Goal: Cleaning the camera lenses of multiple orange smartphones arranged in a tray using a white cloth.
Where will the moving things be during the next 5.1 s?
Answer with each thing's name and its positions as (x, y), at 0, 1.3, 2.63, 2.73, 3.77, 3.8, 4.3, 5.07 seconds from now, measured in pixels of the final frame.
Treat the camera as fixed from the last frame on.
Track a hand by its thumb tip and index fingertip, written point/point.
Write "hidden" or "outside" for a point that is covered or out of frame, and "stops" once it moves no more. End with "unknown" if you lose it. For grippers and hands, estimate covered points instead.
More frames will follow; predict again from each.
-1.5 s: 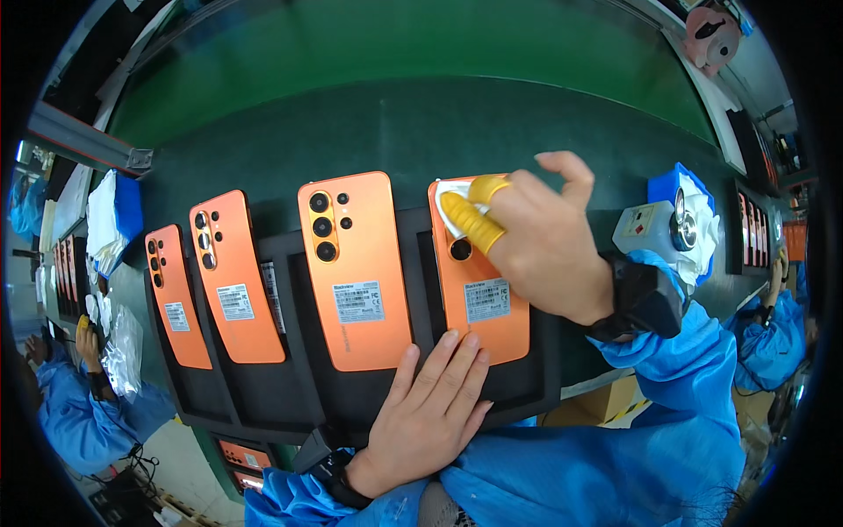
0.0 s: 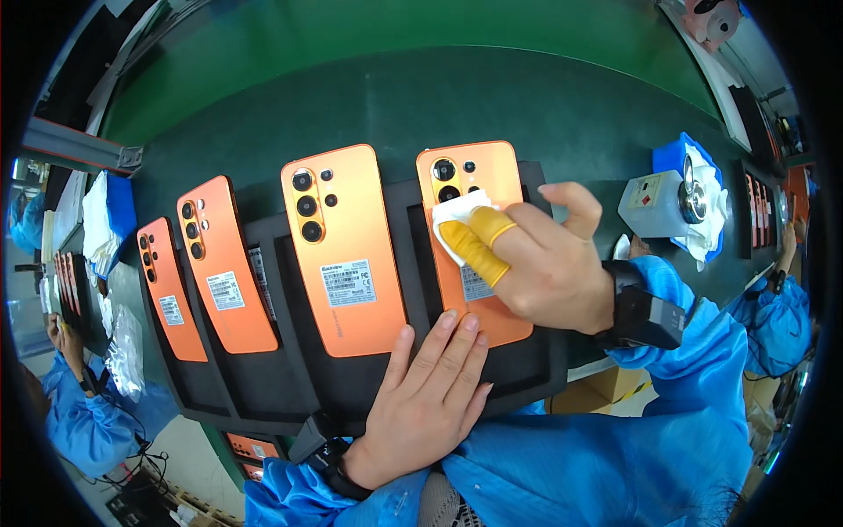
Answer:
white cleaning cloth: (457, 217) (469, 203) (485, 159) (477, 185) (557, 172) (582, 164) (693, 182) (330, 198)
right hand: (493, 264)/(473, 243) (505, 250)/(508, 255) (521, 194)/(509, 175) (511, 222)/(496, 207) (590, 207)/(576, 179) (613, 211)/(599, 177) (699, 236)/(697, 217) (380, 232)/(349, 218)

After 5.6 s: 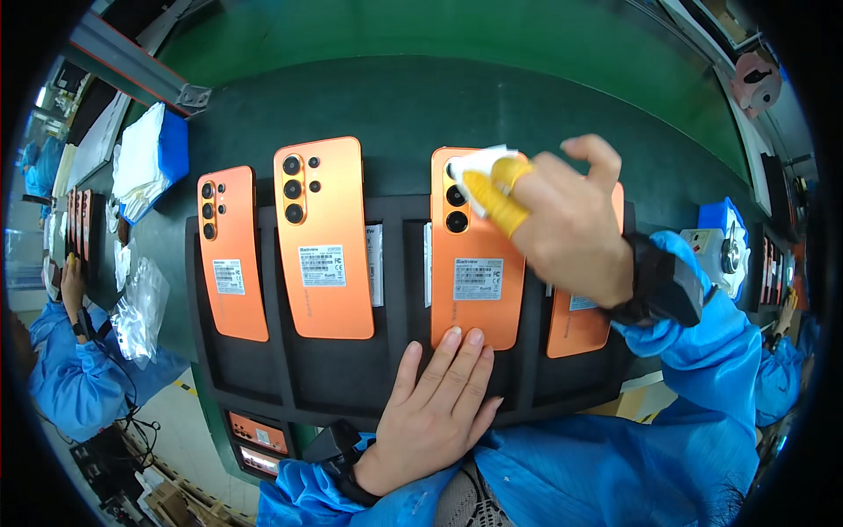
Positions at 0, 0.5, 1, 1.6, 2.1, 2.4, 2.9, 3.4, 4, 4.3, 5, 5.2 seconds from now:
white cleaning cloth: (478, 170) (459, 213) (463, 180) (475, 160) (502, 160) (469, 180) (450, 158) (454, 152) (506, 127) (501, 144) (310, 204) (330, 162)
right hand: (511, 216)/(505, 212) (496, 252)/(496, 252) (503, 210)/(495, 193) (492, 207)/(494, 195) (524, 202)/(509, 182) (503, 225)/(482, 207) (485, 192)/(488, 190) (494, 193)/(490, 184) (530, 169)/(530, 164) (528, 184)/(531, 183) (356, 219)/(328, 210) (364, 210)/(361, 205)

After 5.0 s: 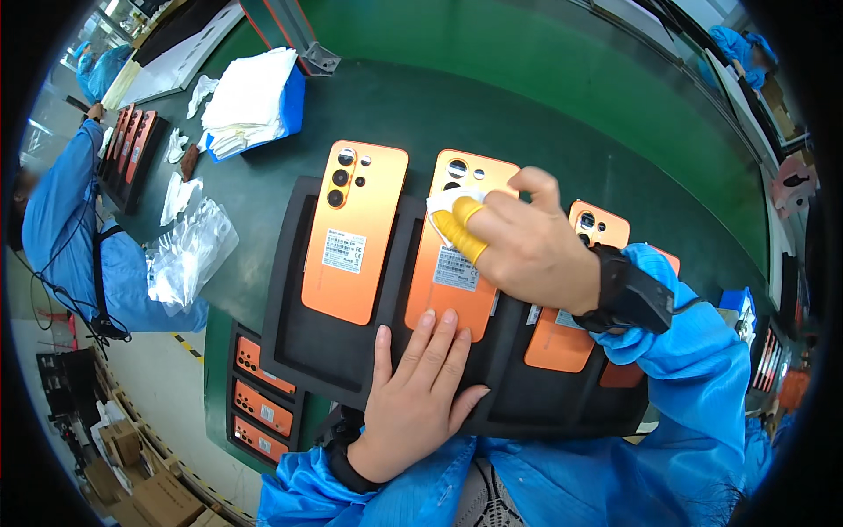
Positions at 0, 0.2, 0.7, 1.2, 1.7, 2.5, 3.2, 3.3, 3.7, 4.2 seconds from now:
white cleaning cloth: (448, 208) (472, 177) (465, 151) (443, 183) (456, 217) (465, 168) (496, 185) (494, 177) (500, 176) (522, 160)
right hand: (486, 235)/(465, 220) (492, 229)/(490, 224) (495, 187)/(499, 192) (477, 206)/(475, 205) (480, 260)/(482, 258) (484, 203)/(473, 190) (514, 237)/(516, 238) (519, 213)/(518, 207) (519, 217)/(515, 212) (533, 179)/(533, 175)

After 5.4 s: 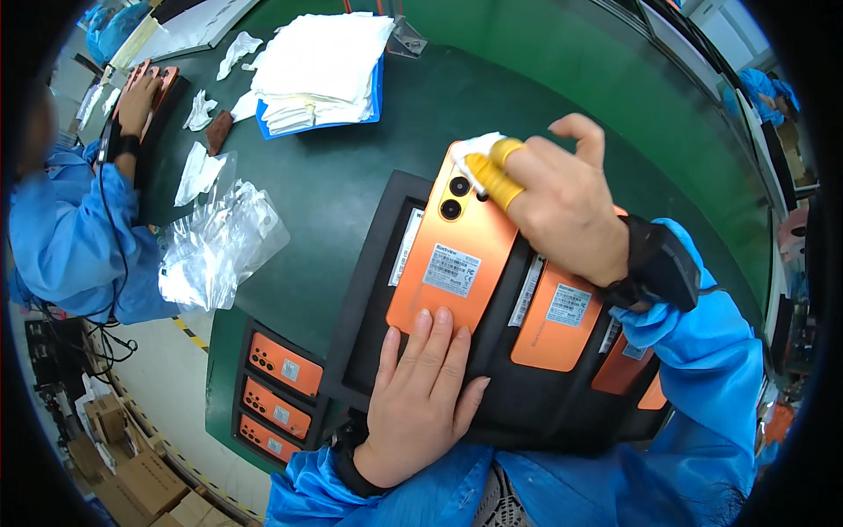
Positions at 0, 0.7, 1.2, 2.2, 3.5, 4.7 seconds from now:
white cleaning cloth: (473, 155) (449, 187) (454, 175) (482, 181) (476, 148) (492, 152)
right hand: (502, 202)/(500, 196) (484, 227)/(464, 213) (491, 198)/(462, 182) (504, 228)/(491, 213) (512, 177)/(496, 162) (516, 191)/(505, 173)

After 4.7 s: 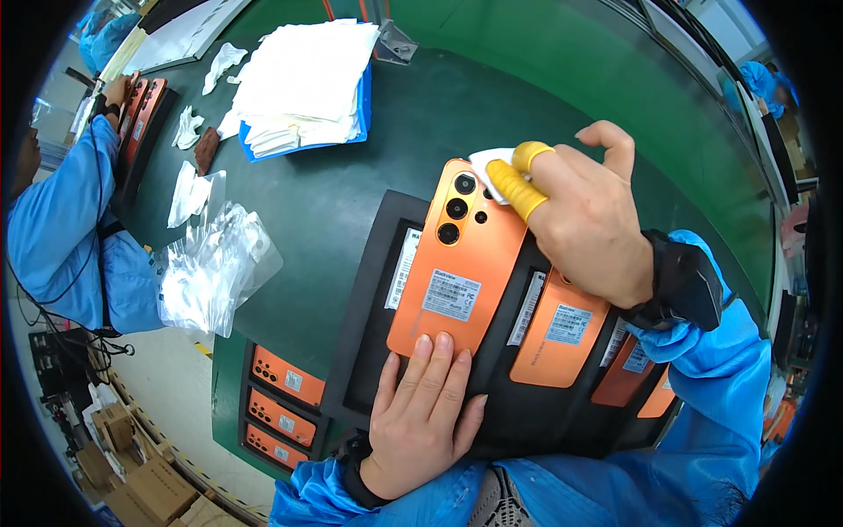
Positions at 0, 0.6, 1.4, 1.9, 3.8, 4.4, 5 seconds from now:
white cleaning cloth: (490, 169) (445, 216) (472, 297) (383, 306) (589, 391) (555, 377) (616, 414)
right hand: (515, 209)/(503, 190) (484, 249)/(454, 232) (508, 332)/(482, 315) (425, 338)/(428, 330) (591, 411)/(589, 401) (548, 402)/(551, 393) (612, 432)/(609, 421)

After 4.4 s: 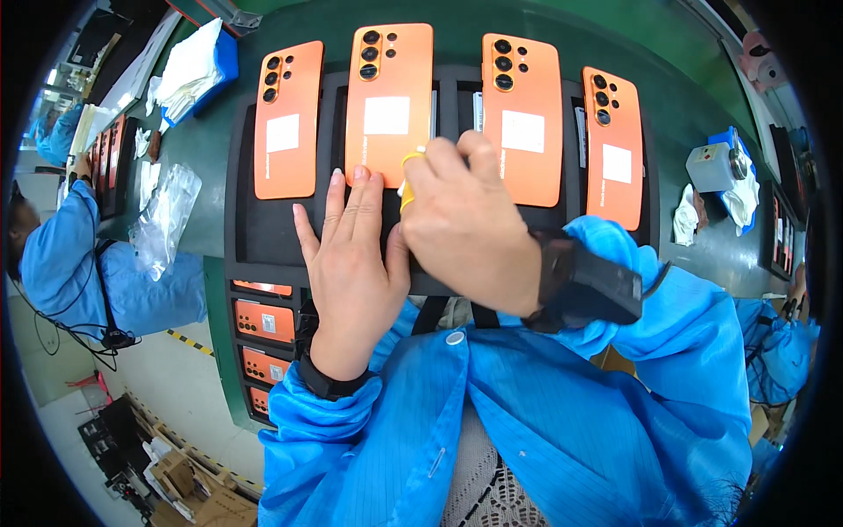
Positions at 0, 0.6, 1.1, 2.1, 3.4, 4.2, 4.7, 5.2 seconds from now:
white cleaning cloth: (408, 178) (536, 219) (584, 204) (687, 220) stops
black tray of orange smartphones: (448, 171) (448, 171) (448, 171) (448, 171) (447, 187) (453, 202) (456, 209) (460, 210)
left hand: (395, 226)/(371, 174) (386, 228)/(369, 176) (379, 226)/(363, 175) (367, 225)/(355, 182) (211, 219)/(225, 219) (218, 220)/(237, 220) (221, 219)/(239, 224) (199, 226)/(236, 217)
right hand: (425, 216)/(429, 208) (560, 255)/(550, 242) (599, 237)/(592, 225) (690, 252)/(693, 233) (635, 273)/(651, 245) (640, 270)/(653, 244) (646, 270)/(655, 244) (652, 264)/(656, 241)

